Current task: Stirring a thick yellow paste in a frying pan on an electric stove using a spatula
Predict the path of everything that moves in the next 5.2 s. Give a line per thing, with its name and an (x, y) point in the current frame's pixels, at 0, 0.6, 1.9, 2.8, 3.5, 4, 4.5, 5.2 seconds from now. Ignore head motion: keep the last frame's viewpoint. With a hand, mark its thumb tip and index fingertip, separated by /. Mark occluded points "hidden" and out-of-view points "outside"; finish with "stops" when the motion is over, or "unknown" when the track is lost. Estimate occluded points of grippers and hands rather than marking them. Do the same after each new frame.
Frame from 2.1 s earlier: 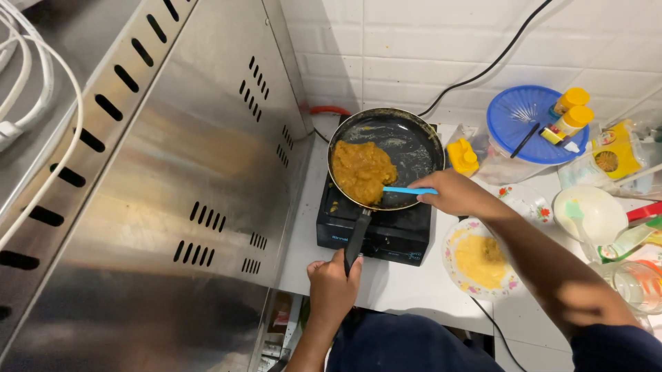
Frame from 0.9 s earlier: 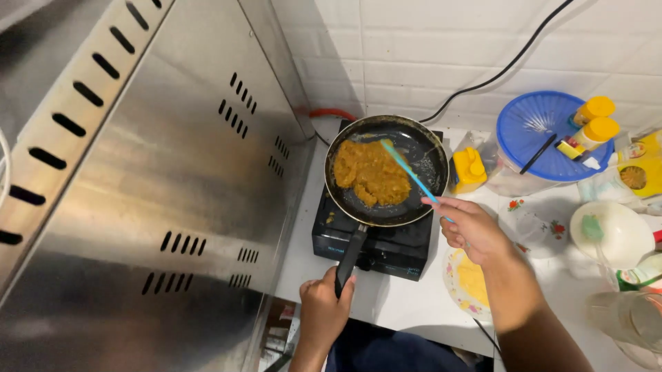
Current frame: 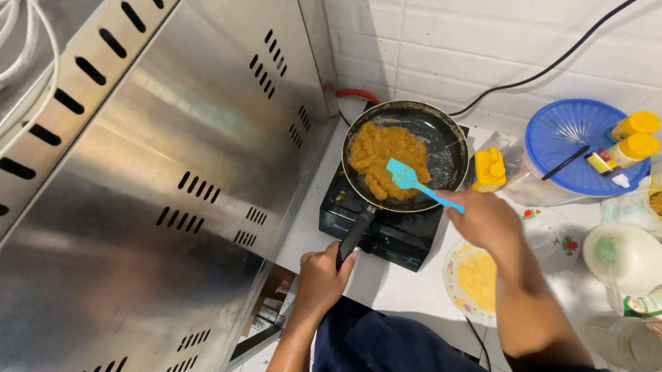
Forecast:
blue silicone spatula: (420, 186) (409, 158) (406, 185) (404, 181) (386, 181) (387, 136) (396, 113) (452, 134)
black frying pan: (405, 157) (394, 161) (382, 160) (383, 156) (378, 155) (382, 156) (378, 154) (389, 157)
left hand: (355, 255)/(345, 252) (351, 256)/(342, 255) (339, 267)/(331, 272) (337, 268)/(341, 237) (328, 269)/(343, 256) (331, 269)/(343, 256) (349, 253)/(340, 259) (350, 250)/(353, 257)
right hand: (448, 205)/(434, 188) (426, 183)/(425, 176) (442, 208)/(431, 192) (440, 205)/(430, 190) (417, 184)/(399, 177) (407, 159)/(403, 166) (423, 90)/(422, 99) (491, 131)/(486, 136)

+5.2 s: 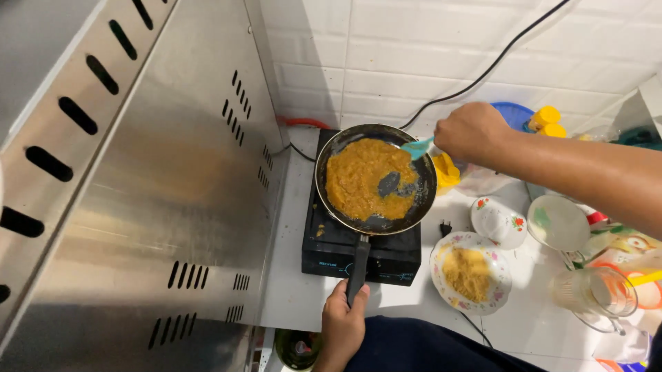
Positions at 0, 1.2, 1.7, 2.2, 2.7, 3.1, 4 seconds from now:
blue silicone spatula: (423, 146) (381, 128) (442, 179) (376, 199) (378, 192) (385, 170) (384, 178)
right hand: (460, 137)/(455, 142) (429, 114)/(422, 119) (473, 159)/(471, 165) (411, 212)/(407, 209) (407, 203)/(399, 200) (410, 186)/(401, 183) (416, 192)/(409, 195)

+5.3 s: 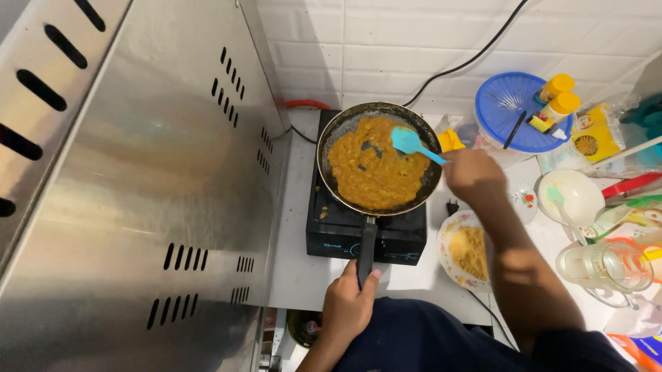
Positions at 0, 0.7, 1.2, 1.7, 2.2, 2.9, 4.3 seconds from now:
blue silicone spatula: (421, 149) (383, 196) (382, 183) (393, 188) (392, 162) (412, 171) (426, 159)
right hand: (447, 168)/(439, 165) (412, 198)/(416, 204) (417, 191)/(418, 198) (434, 204)/(433, 203) (430, 173)/(426, 176) (441, 205)/(447, 205) (458, 195)/(462, 192)

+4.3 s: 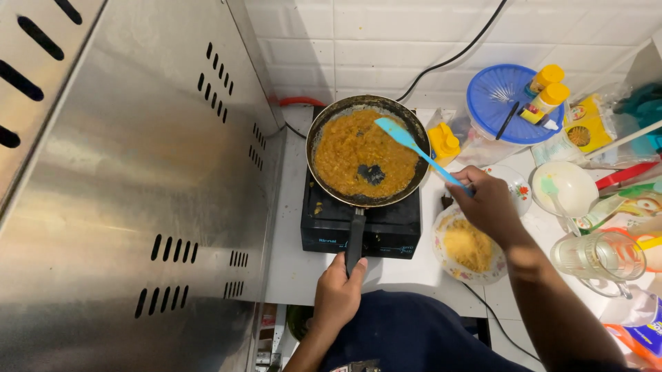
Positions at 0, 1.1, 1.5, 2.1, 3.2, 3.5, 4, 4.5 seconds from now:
blue silicone spatula: (418, 151) (370, 108) (388, 104) (428, 160) (396, 183) (385, 174) (392, 165) (388, 173)
left hand: (362, 260)/(360, 275) (362, 262)/(357, 276) (361, 261)/(361, 278) (362, 262)/(358, 279) (366, 272)/(366, 275) (366, 277)/(366, 268) (368, 281)/(369, 264) (353, 281)/(368, 267)
right hand: (450, 186)/(454, 183) (424, 100)/(397, 99) (443, 84)/(412, 88) (452, 136)/(434, 151) (422, 212)/(418, 206) (416, 210)/(406, 197) (431, 196)/(414, 179) (426, 197)/(413, 184)

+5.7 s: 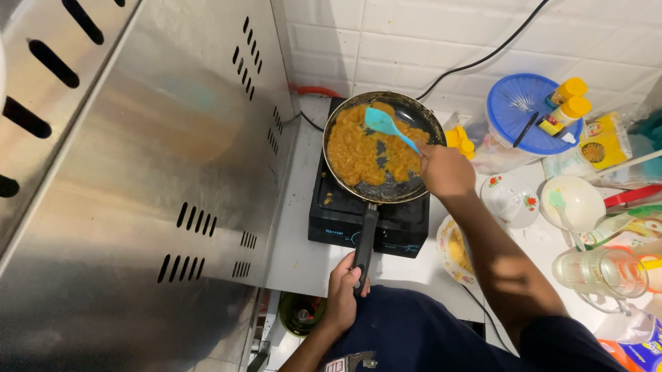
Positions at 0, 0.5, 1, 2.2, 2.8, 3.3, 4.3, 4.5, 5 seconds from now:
blue silicone spatula: (396, 131) (401, 173) (474, 156) (437, 190) (400, 181) (396, 147) (386, 166) (421, 168) (432, 157)
left hand: (360, 269)/(376, 264) (358, 267)/(376, 259) (346, 262)/(368, 255) (374, 283)/(364, 258) (371, 267)/(378, 271) (372, 270)/(369, 260) (379, 274)/(365, 261) stops
right hand: (421, 159)/(409, 151) (445, 192)/(431, 178) (510, 201)/(503, 179) (482, 214)/(470, 200) (432, 177)/(421, 173) (428, 164)/(419, 160) (416, 179)/(406, 172) (456, 176)/(444, 172) (463, 173)/(452, 167)

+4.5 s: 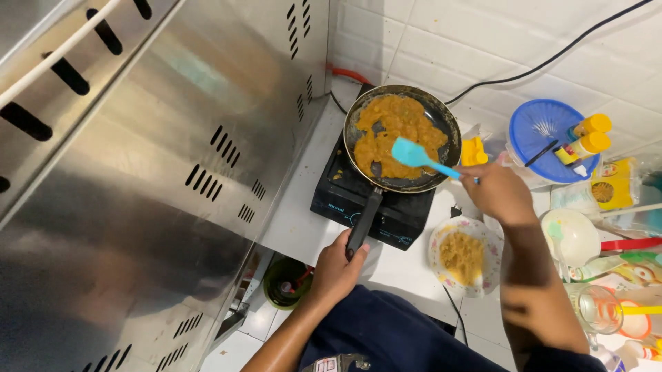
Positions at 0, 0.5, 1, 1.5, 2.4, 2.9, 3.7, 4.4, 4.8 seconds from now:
blue silicone spatula: (429, 162) (442, 154) (440, 153) (402, 181) (457, 132) (439, 151) (410, 171) (417, 122) (403, 153)
left hand: (367, 246)/(358, 234) (365, 248)/(364, 242) (364, 247)/(362, 233) (361, 245)/(357, 223) (368, 249)/(353, 216) stops
right hand: (460, 176)/(450, 171) (467, 174)/(459, 168) (467, 177)/(457, 169) (452, 200)/(438, 187) (484, 156)/(475, 148) (478, 169)/(467, 159) (460, 194)/(443, 183) (444, 142)/(433, 135) (454, 170)/(438, 160)

